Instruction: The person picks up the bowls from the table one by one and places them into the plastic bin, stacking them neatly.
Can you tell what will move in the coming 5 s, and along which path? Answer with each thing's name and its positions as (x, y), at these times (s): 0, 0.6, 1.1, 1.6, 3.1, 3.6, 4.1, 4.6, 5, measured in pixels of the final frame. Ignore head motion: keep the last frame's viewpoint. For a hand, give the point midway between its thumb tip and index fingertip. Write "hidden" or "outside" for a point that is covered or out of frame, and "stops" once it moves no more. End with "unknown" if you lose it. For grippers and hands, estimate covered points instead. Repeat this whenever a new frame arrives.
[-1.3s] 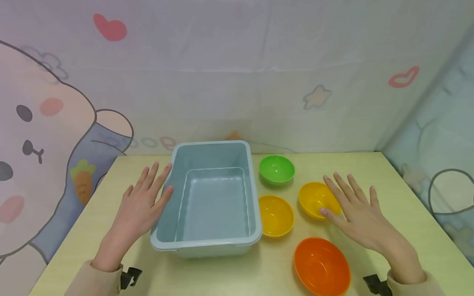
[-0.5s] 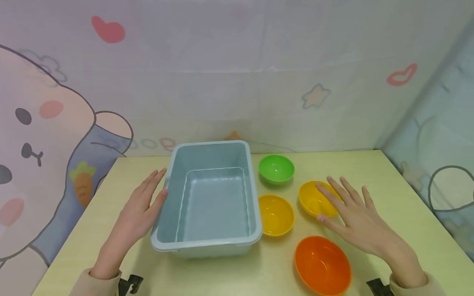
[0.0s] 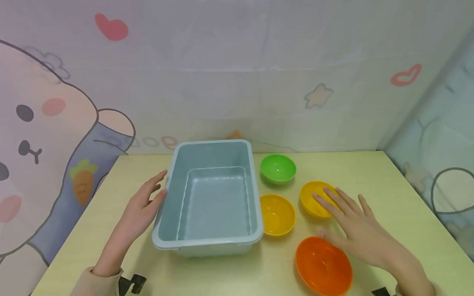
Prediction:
orange plastic bowl: (324, 266) (324, 266) (324, 266) (324, 266) (323, 266) (323, 265) (322, 264) (321, 263) (318, 258)
left hand: (170, 177) (171, 182) (171, 184) (171, 186) stops
right hand: (309, 209) (307, 229) (305, 240) (301, 247) (293, 260) (292, 259) (292, 260) (290, 259) (286, 257)

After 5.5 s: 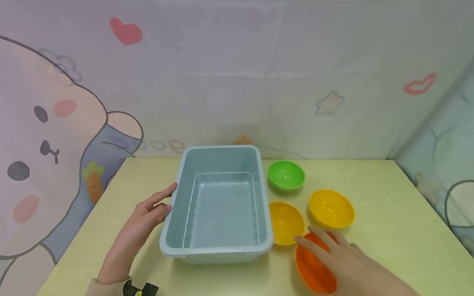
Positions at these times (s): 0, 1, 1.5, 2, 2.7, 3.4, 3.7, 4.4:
orange plastic bowl: (324, 261) (320, 250) (314, 239) (310, 232) (294, 212) (275, 196) (265, 189) (242, 175)
right hand: (292, 262) (288, 247) (288, 238) (285, 230) (272, 214) (256, 199) (248, 193) (227, 179)

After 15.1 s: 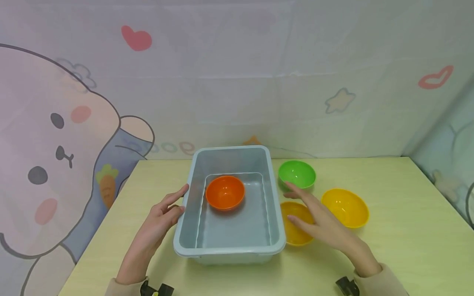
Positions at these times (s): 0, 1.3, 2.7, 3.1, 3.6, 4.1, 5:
yellow plastic bowl: (296, 224) (297, 223) (297, 221) (302, 219) (304, 214) (305, 209) (303, 196)
right hand: (282, 196) (277, 216) (278, 216) (283, 215) (286, 212) (287, 206) (286, 195)

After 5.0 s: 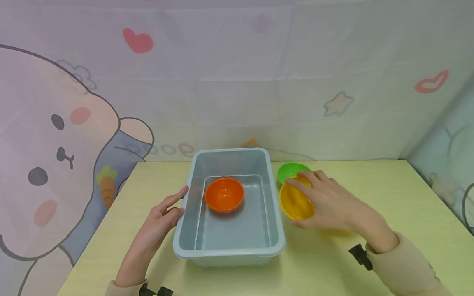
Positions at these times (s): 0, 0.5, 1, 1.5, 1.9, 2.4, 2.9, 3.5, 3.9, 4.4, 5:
yellow plastic bowl: (302, 198) (299, 191) (297, 187) (290, 182) (282, 178) (272, 175) (258, 172) (247, 173) (239, 175) (233, 177) (227, 182)
right hand: (285, 197) (282, 193) (279, 189) (272, 186) (265, 183) (255, 179) (242, 177) (231, 178) (223, 178) (216, 180) (212, 183)

